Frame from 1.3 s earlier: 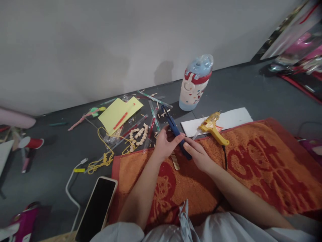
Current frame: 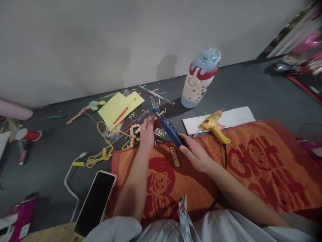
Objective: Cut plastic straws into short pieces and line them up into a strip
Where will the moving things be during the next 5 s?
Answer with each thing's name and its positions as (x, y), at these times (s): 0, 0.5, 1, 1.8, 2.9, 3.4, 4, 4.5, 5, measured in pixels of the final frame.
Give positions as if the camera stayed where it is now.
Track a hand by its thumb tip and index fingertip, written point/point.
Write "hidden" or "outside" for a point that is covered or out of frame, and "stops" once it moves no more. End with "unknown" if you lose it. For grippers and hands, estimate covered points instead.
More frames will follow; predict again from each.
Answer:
blue hand cutter: (170, 128) (168, 130) (169, 130) (169, 130) (178, 125) (176, 124) (177, 124) (170, 129) (168, 130)
left hand: (151, 116)/(155, 119) (154, 119)/(155, 121) (157, 118)/(159, 122) (158, 119)/(159, 123) (184, 131)/(179, 126) (187, 134)/(179, 126) (182, 126)/(176, 121) (158, 118)/(159, 121) (157, 118)/(158, 123)
right hand: (179, 147)/(175, 135) (178, 148)/(174, 136) (178, 149)/(175, 136) (179, 148)/(175, 136) (185, 140)/(178, 133) (184, 141)/(176, 132) (184, 140)/(177, 131) (178, 146)/(175, 135) (178, 148)/(174, 136)

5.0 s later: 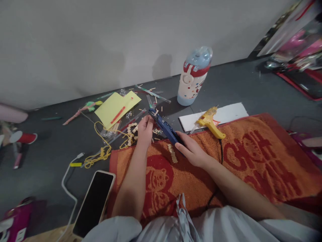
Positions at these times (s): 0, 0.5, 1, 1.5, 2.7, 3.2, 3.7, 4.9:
blue hand cutter: (165, 128) (165, 129) (164, 128) (164, 128) (174, 117) (174, 117) (167, 126) (165, 129)
left hand: (154, 116)/(155, 121) (152, 116)/(154, 124) (153, 117)/(154, 126) (153, 118)/(154, 125) (184, 126)/(177, 121) (184, 126)/(177, 122) (156, 114)/(156, 115) (154, 116)/(153, 125)
right hand: (175, 144)/(171, 133) (175, 143)/(170, 135) (176, 142)/(171, 136) (175, 142)/(171, 138) (180, 133)/(173, 128) (180, 133)/(174, 128) (176, 139)/(170, 136) (175, 141)/(170, 137)

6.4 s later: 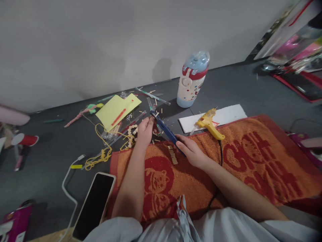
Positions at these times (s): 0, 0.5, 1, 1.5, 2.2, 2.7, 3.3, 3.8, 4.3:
blue hand cutter: (166, 130) (175, 122) (173, 122) (175, 123) (179, 128) (180, 129) (181, 128) (180, 130) (177, 129)
short cream stick: (155, 115) (160, 139) (165, 169) (172, 207) (172, 207) (172, 207) (176, 208) (168, 197) (162, 165)
left hand: (155, 116)/(154, 124) (183, 129)/(178, 124) (183, 128)/(176, 125) (176, 123)/(174, 129) (171, 126)/(171, 126) (171, 195)/(172, 194) (181, 215)/(177, 211) (169, 204)/(174, 201) (162, 167)/(164, 167)
right hand: (175, 142)/(171, 142) (183, 136)/(174, 130) (181, 135)/(175, 137) (181, 133)/(177, 137) (184, 128)/(179, 137) (187, 125)/(179, 136) (191, 123)/(179, 135) (187, 126)/(180, 136) (185, 129)/(179, 137)

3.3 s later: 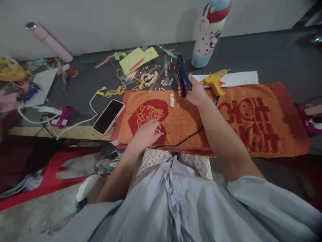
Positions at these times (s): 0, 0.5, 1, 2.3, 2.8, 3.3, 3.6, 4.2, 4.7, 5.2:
blue hand cutter: (183, 76) (182, 75) (179, 73) stops
short cream stick: (160, 132) (156, 117) (158, 98) (126, 72) (132, 71) (138, 69) (143, 71) hidden hidden (157, 71)
left hand: (162, 133)/(160, 132) (155, 117)/(159, 118) (157, 96)/(159, 98) (125, 67)/(126, 73) (133, 66)/(134, 68) (137, 66)/(139, 70) (142, 68)/(142, 73) (159, 88)/(155, 87) (155, 79)/(156, 81) (155, 69)/(158, 72)
right hand: (194, 72)/(180, 83) (189, 73)/(180, 82) (186, 73)/(179, 82) stops

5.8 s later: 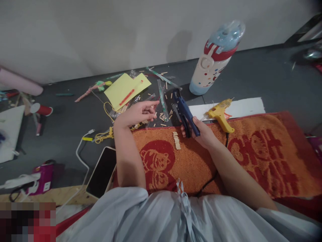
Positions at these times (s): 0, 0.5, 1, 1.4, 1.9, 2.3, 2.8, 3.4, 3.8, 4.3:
short cream stick: (155, 115) hidden hidden hidden hidden hidden hidden (162, 98) (180, 100) (183, 101)
chain of glued cream pieces: (139, 114) (139, 114) (139, 114) (142, 114) (145, 115) stops
left hand: (156, 116)/(160, 102) (152, 119)/(153, 116) (132, 112)/(130, 113) (136, 116)/(140, 115) (140, 116)/(143, 115) (142, 115)/(146, 113) (144, 113)/(144, 114) (165, 96)/(163, 100) (183, 98)/(178, 99) (186, 104)/(183, 101)

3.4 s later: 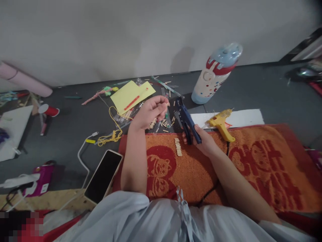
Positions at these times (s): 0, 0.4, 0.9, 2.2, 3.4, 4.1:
short cream stick: (168, 105) (185, 107) (188, 109) (183, 107) (182, 107) (150, 113)
left hand: (170, 103)/(168, 107) (188, 107)/(183, 107) (191, 112)/(188, 109) (183, 109)/(185, 106) (181, 108)/(178, 110) (149, 114)/(148, 116)

